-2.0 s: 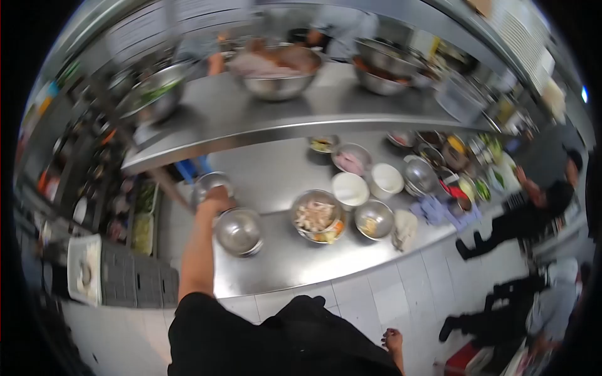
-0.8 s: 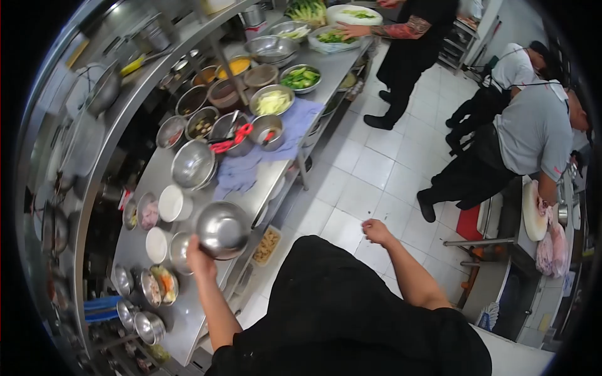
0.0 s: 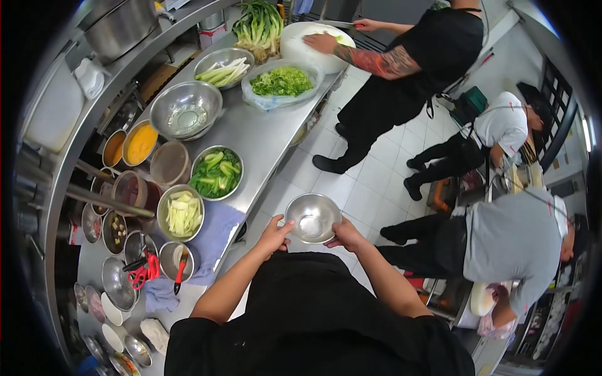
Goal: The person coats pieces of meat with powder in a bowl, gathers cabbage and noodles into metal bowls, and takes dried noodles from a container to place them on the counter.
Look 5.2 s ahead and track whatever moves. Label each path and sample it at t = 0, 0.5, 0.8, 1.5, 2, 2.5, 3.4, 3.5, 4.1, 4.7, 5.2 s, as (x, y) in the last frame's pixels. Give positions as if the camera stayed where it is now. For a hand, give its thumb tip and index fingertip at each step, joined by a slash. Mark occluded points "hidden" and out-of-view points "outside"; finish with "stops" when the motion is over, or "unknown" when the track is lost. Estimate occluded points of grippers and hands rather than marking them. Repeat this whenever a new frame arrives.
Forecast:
small steel bowl: (313, 218) (295, 196) (315, 190) (318, 180) (319, 173) (325, 160) (331, 119) (332, 118) (330, 118) (327, 124) (327, 117)
bunch of thick yellow noodles: hidden hidden hidden hidden hidden hidden hidden hidden (336, 96) (324, 122) (324, 110)
left hand: (292, 226)/(283, 216) (288, 206)/(282, 205) (313, 201)/(303, 204) (315, 188)/(306, 192) (313, 183)/(304, 184) (317, 169)/(311, 169) (315, 126)/(314, 126) (315, 124)/(315, 125) (317, 119)/(317, 120) (316, 128)/(315, 130) (316, 124)/(320, 126)
right hand: (332, 226)/(327, 216) (318, 127)/(319, 124) (317, 106)/(316, 100) (321, 35)/(310, 32) (309, 41)/(299, 42) (308, 54)/(298, 52) (315, 82)/(313, 81) (316, 85)/(314, 83) (332, 99)/(335, 92) (314, 106)/(314, 107) (327, 100)/(326, 104)

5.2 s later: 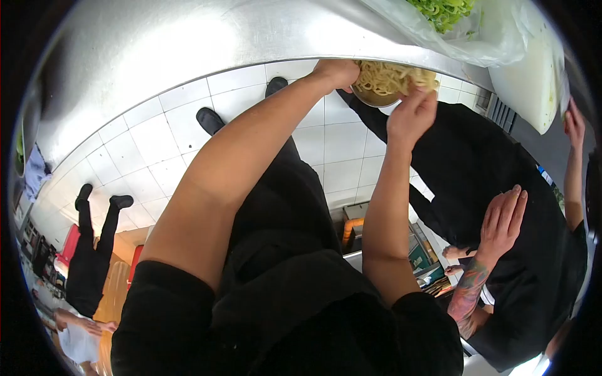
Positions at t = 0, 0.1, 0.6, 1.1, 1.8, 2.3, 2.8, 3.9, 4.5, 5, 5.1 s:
small steel bowl: (379, 83) (375, 84) (371, 88) (387, 78) (392, 74) (392, 77) (385, 78) (97, 271) (91, 283) (59, 282) (50, 285)
bunch of thick yellow noodles: (393, 78) (385, 75) (362, 82) (387, 73) (390, 71) (389, 73) (383, 74) (97, 271) (91, 283) (59, 282) (51, 285)
left hand: (352, 66)/(353, 73) (351, 70)/(350, 76) (349, 71)/(348, 66) (363, 58)/(358, 57) (378, 46)/(368, 46) (375, 50)/(368, 51) (370, 54)/(364, 53) (102, 282)/(91, 265) (98, 292)/(95, 287) (64, 288)/(62, 283) (56, 287)/(55, 282)
right hand: (422, 80)/(410, 77) (395, 81)/(402, 79) (366, 65)/(381, 60) (466, 33)/(461, 27) (434, 19)/(428, 14) (427, 53)/(428, 56) (439, 25)/(430, 17) (94, 254)/(97, 243) unknown

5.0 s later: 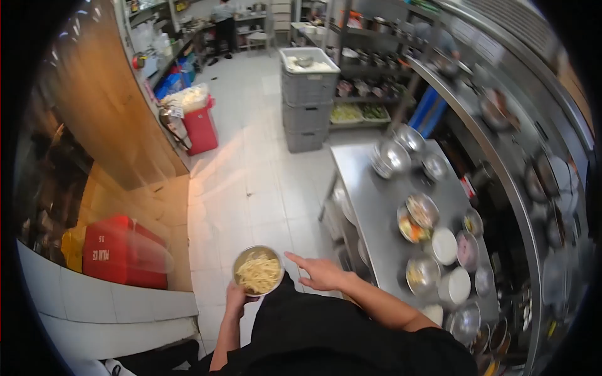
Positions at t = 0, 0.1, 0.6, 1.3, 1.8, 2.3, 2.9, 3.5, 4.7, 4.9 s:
small steel bowl: (258, 271) (261, 233) (313, 94) (362, 8) (351, 9) (354, 9) (332, 96) (367, 187) (377, 207) (377, 210)
bunch of thick yellow noodles: (258, 273) (261, 236) (312, 95) (362, 8) (347, 7) (342, 37) (332, 97) (366, 188) (377, 208) (378, 211)
left hand: (248, 283)/(251, 274) (249, 245)/(252, 238) (252, 147)/(252, 148) (251, 145)/(248, 149) (250, 127)/(245, 131) (254, 128)/(250, 132) (238, 142)/(237, 143) (338, 157)/(344, 160) (362, 203)/(364, 202) (365, 211)/(366, 208)
right hand: (305, 276)/(295, 253) (288, 248)/(282, 230) (315, 102)/(325, 102) (357, 8)/(364, 8) (358, 6)/(362, 8) (359, 9)/(358, 12) (338, 103)/(334, 105) (360, 199)/(352, 203) (435, 288)/(444, 293) (427, 317)/(434, 316)

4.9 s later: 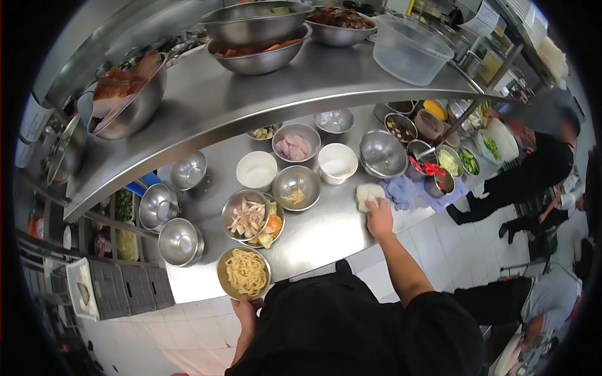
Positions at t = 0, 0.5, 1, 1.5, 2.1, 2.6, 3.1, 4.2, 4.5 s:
small steel bowl: (245, 274) (230, 265) stops
bunch of thick yellow noodles: (245, 272) (231, 266) stops
white cloth: (370, 196) (384, 207) (384, 207) (384, 207) (384, 207) (384, 207) (384, 207) (395, 211) (395, 218)
plastic container of dried noodles: hidden (555, 63) (555, 63) (556, 67) (549, 60) (565, 88) (565, 191) (384, 365) (395, 371)
sheet of dried white noodles: hidden hidden hidden hidden hidden hidden (572, 192) (392, 367) (400, 372)
left hand: (248, 292)/(243, 285) (251, 294)/(247, 291) (335, 276)/(324, 271) (378, 259)/(369, 257) (413, 253)/(406, 252) (526, 179)/(521, 167) (567, 195)/(554, 182) outside/(399, 375) (430, 375)/outside
right hand: (369, 210)/(369, 201) (436, 169)/(430, 168) (559, 97)/(558, 91) unknown

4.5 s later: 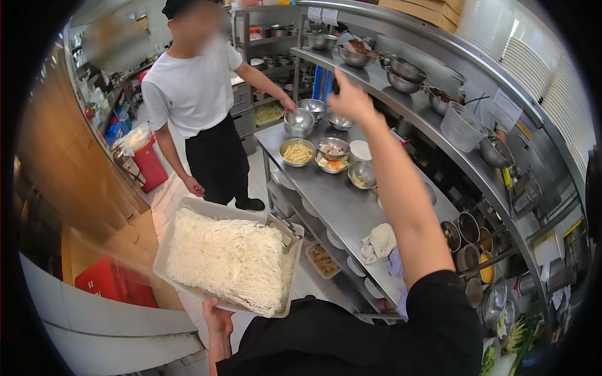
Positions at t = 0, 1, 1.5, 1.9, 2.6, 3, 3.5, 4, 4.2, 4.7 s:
plastic container of dried noodles: (229, 258) (245, 253) (236, 256) (229, 256) (223, 255) (220, 257) (211, 253) (216, 240) (225, 232) (220, 224)
sheet of dried white noodles: (229, 256) (235, 254) (210, 263) (204, 261) (200, 261) (209, 223) (236, 184) (192, 232) (199, 190) (237, 153)
left hand: (214, 297)/(216, 281) (231, 289)/(217, 272) (224, 293)/(210, 276) (219, 295)/(210, 276) (211, 291)/(206, 274) (206, 290)/(198, 272) (195, 284)/(194, 268) (203, 263)/(195, 253) (207, 256)/(200, 247) (211, 250)/(205, 243)
right hand: (331, 98)/(340, 67) (249, 230)/(255, 212) (226, 251)/(230, 246) (225, 248)/(223, 240) (218, 256)/(216, 238) (226, 222)/(221, 204) (253, 182)/(250, 165) (221, 207)/(207, 199) (227, 187)/(214, 178) (255, 149)/(250, 136)

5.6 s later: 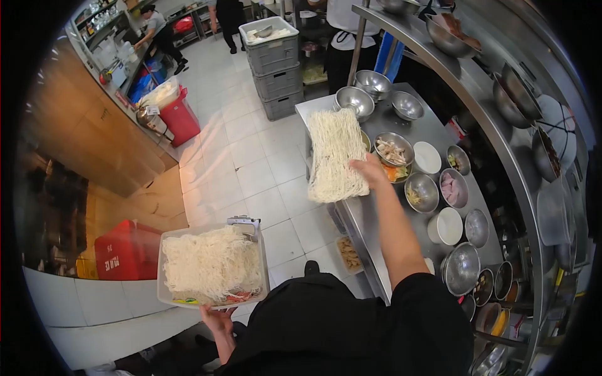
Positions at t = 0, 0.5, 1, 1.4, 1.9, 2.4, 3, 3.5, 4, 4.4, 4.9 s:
small steel bowl: (363, 143) (359, 141) (360, 152) (380, 184) (382, 208) (383, 231) stops
bunch of thick yellow noodles: hidden (359, 141) (362, 153) (382, 186) hidden hidden hidden hidden hidden hidden hidden
plastic container of dried noodles: (213, 265) (214, 269) (218, 266) (221, 268) (223, 266) (220, 271) (234, 255) (344, 324) hidden hidden hidden
sheet of dried white noodles: (337, 155) (333, 155) (337, 167) (358, 208) (393, 234) (391, 216) (398, 217) stops
left hand: (206, 302)/(208, 290) (210, 307)/(213, 295) (209, 304)/(213, 293) (208, 304)/(213, 292) (208, 302)/(213, 289) (207, 306)/(212, 293) (209, 289)/(216, 272) (280, 323)/(303, 300) outside unknown
right hand: (351, 159)/(350, 151) (346, 155)/(345, 147) (351, 170)/(349, 160) (376, 211)/(372, 198) (415, 230)/(410, 225) (412, 211)/(414, 202) (369, 257)/(374, 246) (373, 370)/(384, 368) unknown

